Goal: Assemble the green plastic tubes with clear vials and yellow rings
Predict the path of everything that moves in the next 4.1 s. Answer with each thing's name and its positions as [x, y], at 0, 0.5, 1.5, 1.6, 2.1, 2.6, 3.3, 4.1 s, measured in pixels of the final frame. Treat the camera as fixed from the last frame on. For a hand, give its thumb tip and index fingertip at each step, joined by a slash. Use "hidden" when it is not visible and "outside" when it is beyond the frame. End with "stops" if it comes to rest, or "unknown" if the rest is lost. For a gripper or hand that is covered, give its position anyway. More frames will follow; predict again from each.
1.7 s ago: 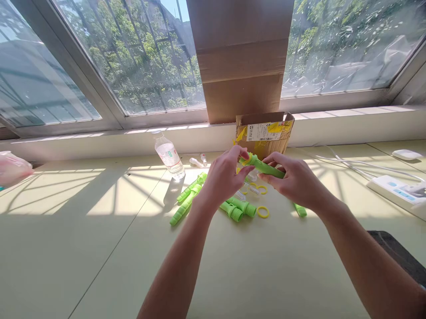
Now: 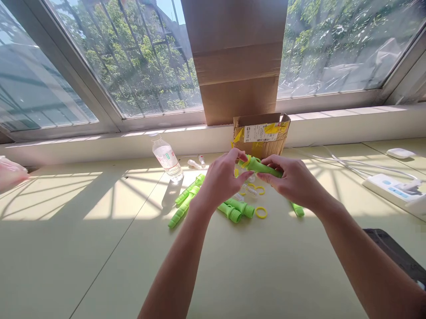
right hand: [261, 175]/[260, 174] [259, 172]/[257, 174] [257, 177]/[260, 179] [256, 177]/[260, 179] [255, 175]/[259, 184] [255, 181]/[257, 177] [256, 177]/[260, 182] [257, 180]/[262, 181]

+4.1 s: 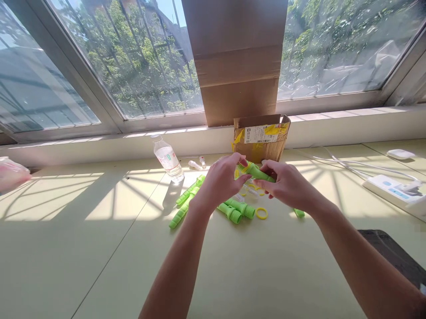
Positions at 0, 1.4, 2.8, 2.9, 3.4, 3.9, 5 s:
left hand: [250, 177]/[247, 168] [248, 172]/[246, 167] [250, 175]/[248, 163] [250, 177]/[248, 164] [245, 170]/[247, 163] stops
right hand: [258, 181]/[262, 182] [256, 174]/[260, 180] [257, 177]/[262, 176] [257, 175]/[262, 177] [256, 179]/[260, 174] [258, 171]/[260, 180] [256, 177]/[261, 174]

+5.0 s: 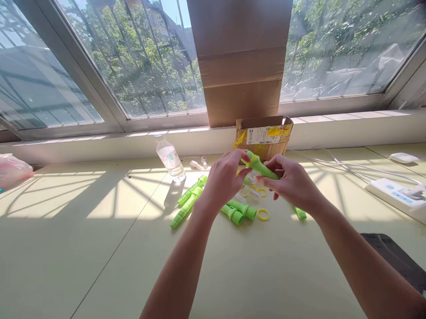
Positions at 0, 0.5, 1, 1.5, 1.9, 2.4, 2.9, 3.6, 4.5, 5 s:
green plastic tube: [262, 168] [261, 167] [262, 175] [262, 178] stops
yellow plastic ring: [252, 160] [250, 161] [250, 169] [253, 173] stops
left hand: [248, 170]/[249, 164] [249, 171]/[251, 165] [255, 173]/[252, 167] [225, 160]/[223, 162] [211, 180]/[210, 186] [212, 186]/[210, 189] [208, 191]/[208, 194] [258, 226]/[263, 230] [263, 228]/[265, 231] [264, 226]/[266, 230]
right hand: [259, 178]/[265, 175] [259, 173]/[262, 179] [262, 170]/[267, 186] [260, 178]/[264, 187] stops

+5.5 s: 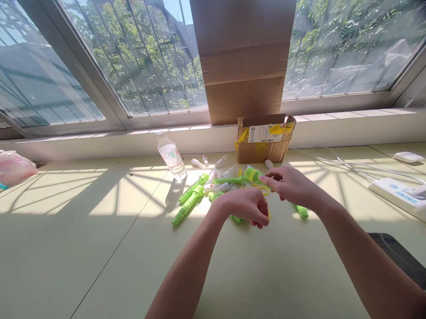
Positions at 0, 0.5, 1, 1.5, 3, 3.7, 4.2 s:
yellow plastic ring: [267, 214] [267, 215] [267, 215] [266, 215] [272, 214] [275, 214] [275, 217]
left hand: [265, 225]/[264, 228] [266, 223]/[267, 227] [271, 228]/[267, 226] [262, 213]/[256, 212] [277, 208]/[274, 208] [271, 209]/[275, 211] [280, 221]/[270, 215]

